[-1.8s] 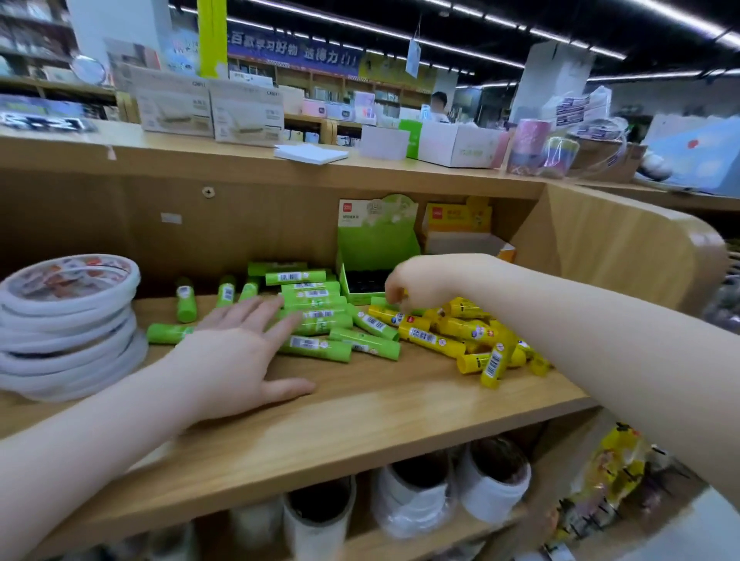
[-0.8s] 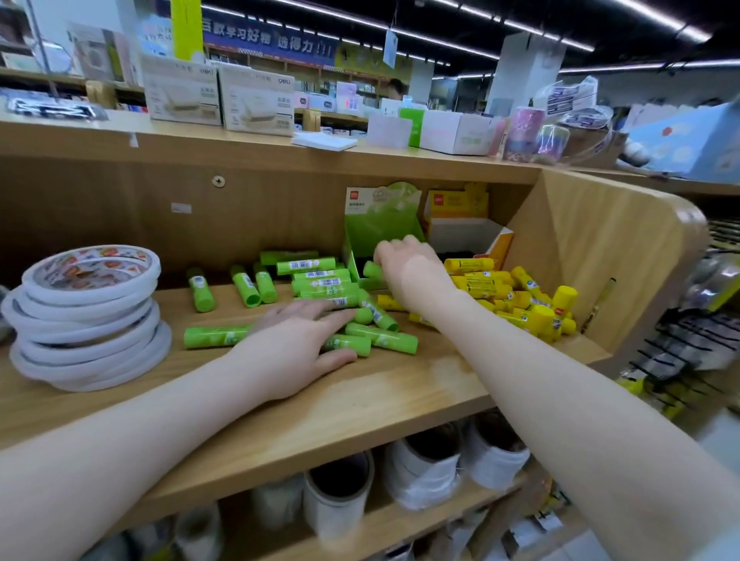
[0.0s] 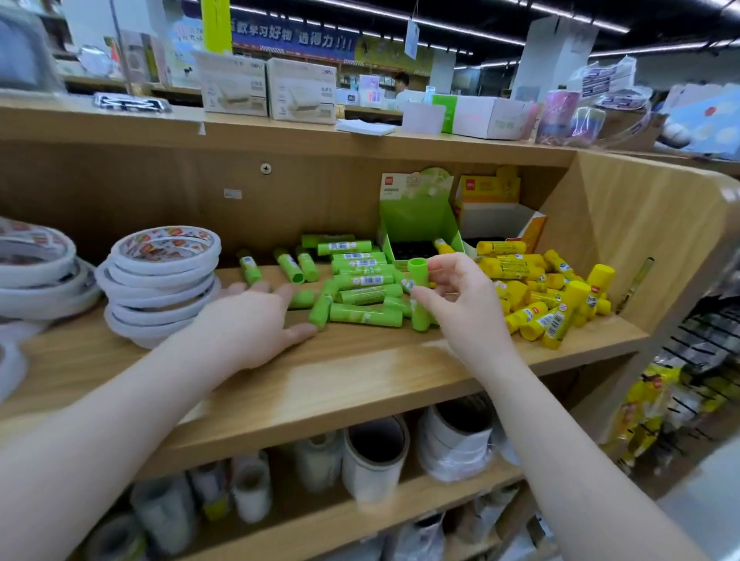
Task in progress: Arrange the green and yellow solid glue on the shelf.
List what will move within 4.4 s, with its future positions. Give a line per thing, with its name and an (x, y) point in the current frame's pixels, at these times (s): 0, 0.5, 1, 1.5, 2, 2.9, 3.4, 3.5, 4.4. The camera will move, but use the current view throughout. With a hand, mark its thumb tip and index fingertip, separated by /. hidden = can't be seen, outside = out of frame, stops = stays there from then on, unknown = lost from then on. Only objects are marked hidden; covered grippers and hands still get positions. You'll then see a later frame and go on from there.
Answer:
green glue stick: (419, 293) (402, 305) (419, 291) (416, 279) (416, 271) stops
green glue stick: (365, 316) (365, 316) (375, 334) (367, 309) (350, 316) (414, 298) (459, 304) (436, 303) (415, 289)
green glue stick: (291, 300) (319, 299) (317, 294) (316, 290) (280, 295) (344, 291) (366, 288) (363, 289) (368, 284)
green glue stick: (324, 304) (331, 301) (344, 303) (359, 304) (376, 306) stops
left hand: (319, 321)/(300, 274) (348, 331)/(341, 282) (370, 333)/(368, 299) (325, 308)/(297, 258) (293, 299)/(259, 298) (354, 292)/(341, 279) (372, 291)/(354, 273) (371, 291)/(356, 276) (384, 308)/(354, 251)
right hand: (410, 289)/(422, 269) (406, 295)/(404, 284) (405, 304)/(417, 259) (393, 291)/(422, 256) (347, 311)/(350, 303) (395, 313)/(414, 309) (432, 279)/(457, 284) (413, 283)/(437, 290) (390, 312)/(415, 273)

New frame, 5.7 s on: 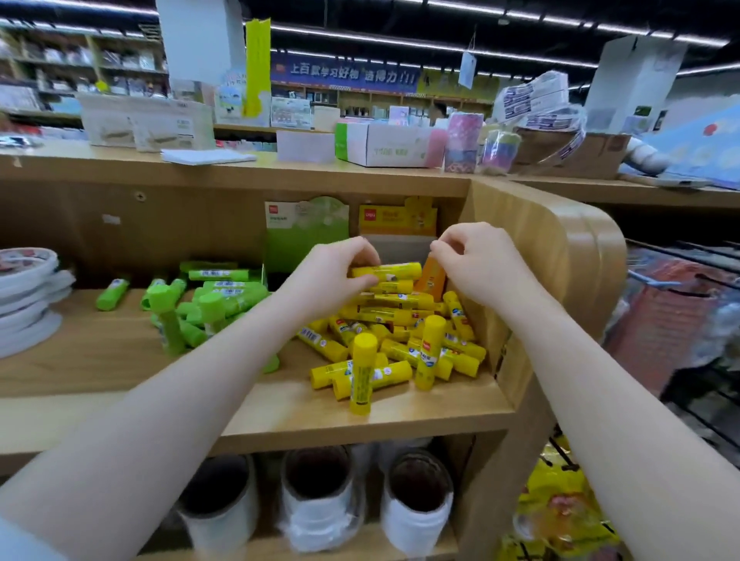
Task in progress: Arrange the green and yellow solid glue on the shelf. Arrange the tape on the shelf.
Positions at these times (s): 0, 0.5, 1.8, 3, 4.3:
yellow glue stick: (386, 272) (380, 287) hidden hidden hidden
left hand: (375, 273)/(377, 262) (360, 259)/(379, 240) outside outside outside
right hand: (432, 237)/(433, 258) (438, 252)/(420, 262) outside outside outside

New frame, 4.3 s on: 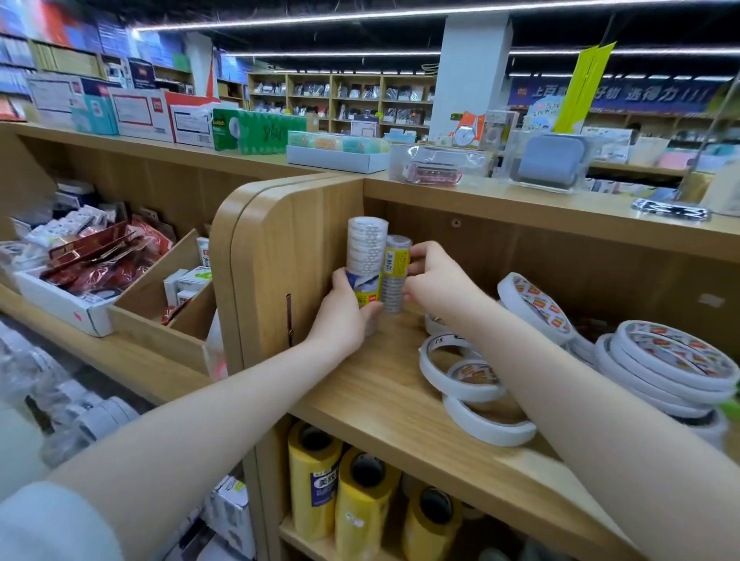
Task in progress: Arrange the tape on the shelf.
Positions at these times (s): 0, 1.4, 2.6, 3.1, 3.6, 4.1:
tall pack of clear tape rolls: (365, 272) (379, 250) (369, 270) (386, 253) (379, 253) (378, 252)
short pack of clear tape rolls: (395, 273) (397, 250) stops
stack of white tape rolls: (535, 310) (535, 310) (535, 310) (535, 310) (535, 310) (521, 318)
left hand: (380, 297)/(353, 269) (335, 298)/(343, 299) (346, 249)/(356, 192) (350, 315)/(368, 286) (364, 320)/(377, 293) (455, 301)/(476, 276)
right hand: (405, 282)/(406, 250) (356, 279)/(385, 268) (359, 289)/(376, 261) (368, 266)/(393, 257) (386, 272)/(394, 256) (505, 309)/(512, 292)

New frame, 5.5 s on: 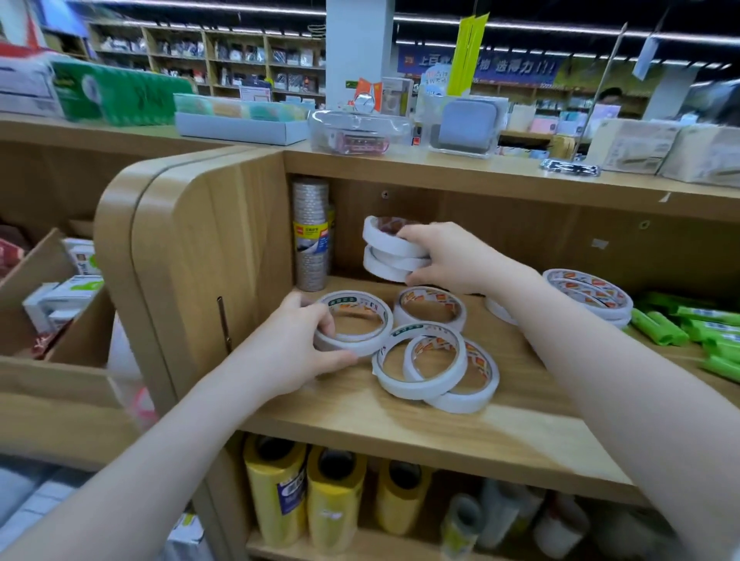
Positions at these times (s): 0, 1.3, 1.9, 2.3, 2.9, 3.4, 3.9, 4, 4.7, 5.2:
stack of white tape rolls: (395, 248) (382, 264) (434, 283) (419, 263) (421, 271) stops
white tape roll: (351, 323) (353, 315) (358, 313) (375, 316) (381, 319) stops
white tape roll: (430, 312) (430, 312) (401, 326) (380, 335) stops
left hand: (361, 355)/(334, 341) (369, 344)/(354, 311) (370, 346)/(357, 307) (388, 358)/(373, 286) (421, 301)/(402, 278) (424, 305)/(413, 286) (438, 288)/(410, 275) (435, 289)/(408, 274) (426, 295)/(393, 267) (424, 294)/(401, 275)
right hand: (402, 277)/(391, 245) (396, 303)/(406, 282) (450, 329)/(447, 312) (431, 303)/(435, 288) (433, 275)/(432, 271) (430, 280)/(429, 272) (435, 281)/(431, 266) (435, 278)/(430, 266) (434, 272)/(421, 266) (433, 285)/(437, 280)

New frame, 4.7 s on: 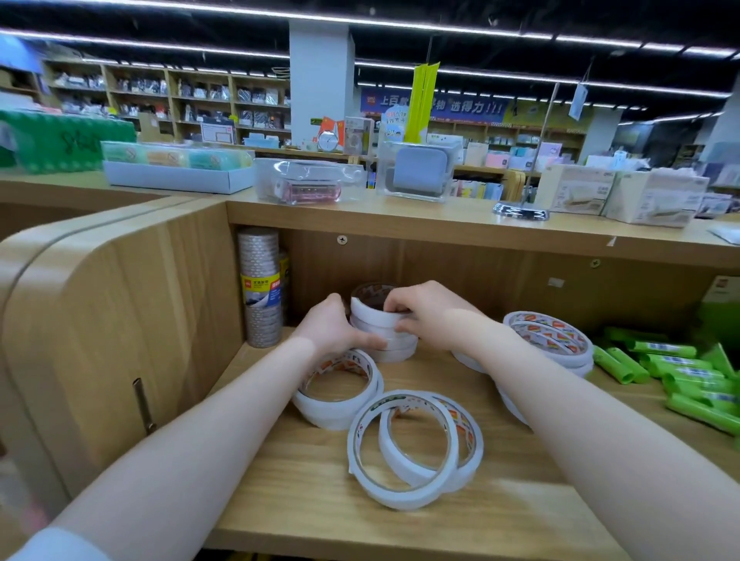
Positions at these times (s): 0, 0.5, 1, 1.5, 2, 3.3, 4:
stack of white tape rolls: (383, 320) (382, 319) (378, 336) (378, 336) (388, 335) stops
white tape roll: (338, 383) (338, 383) (324, 376) (384, 283) (381, 290) (386, 287) (390, 292)
white tape roll: (338, 400) (338, 400) (324, 398) (383, 302) (383, 308) (386, 304) (388, 304)
white tape roll: (402, 448) (402, 448) (402, 448) (402, 448) (402, 448) (402, 448) (419, 284)
left hand: (388, 345)/(353, 314) (386, 344)/(362, 322) (290, 383)/(284, 328) (350, 375)/(321, 329) (402, 343)/(364, 313) (400, 333)/(367, 309) (398, 336)/(366, 311)
right hand: (394, 320)/(382, 313) (394, 333)/(398, 329) (318, 434)/(331, 409) (390, 312)/(398, 308) (383, 309)/(384, 305) (411, 308)/(406, 292) (450, 323)/(439, 313)

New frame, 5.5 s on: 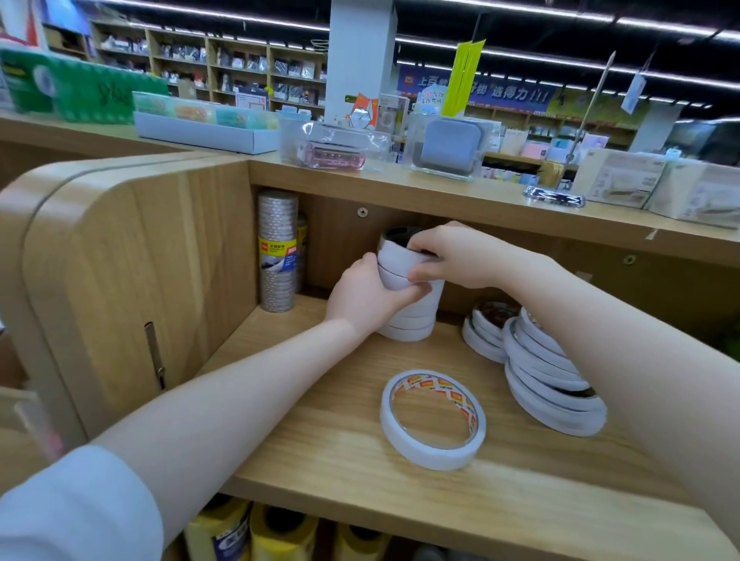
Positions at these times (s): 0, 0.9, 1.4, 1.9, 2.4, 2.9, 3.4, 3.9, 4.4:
white tape roll: (432, 418) (426, 413) (415, 249) (408, 235) (412, 235) stops
pair of white tape rolls: (490, 331) (490, 331) (490, 331) (490, 331) (490, 331) (490, 331) (483, 340) (442, 373) (326, 362)
stack of thin white tape rolls: (546, 341) (546, 341) (546, 341) (546, 341) (546, 341) (564, 344) (593, 353) (595, 398) (433, 399)
left hand: (429, 283)/(388, 274) (401, 338)/(369, 289) (409, 283)/(367, 238) (414, 282)/(377, 245) (409, 290)/(381, 259) (469, 367)/(473, 330) (485, 344)/(486, 320) (459, 411)/(446, 394) (357, 390)/(353, 360)
right hand: (405, 274)/(420, 271) (417, 461)/(424, 442) (431, 269)/(428, 255) (428, 248)/(424, 238) (436, 268)/(437, 240) (567, 360)/(562, 337) (552, 377)/(590, 379) (526, 386)/(582, 388) (435, 396)/(436, 395)

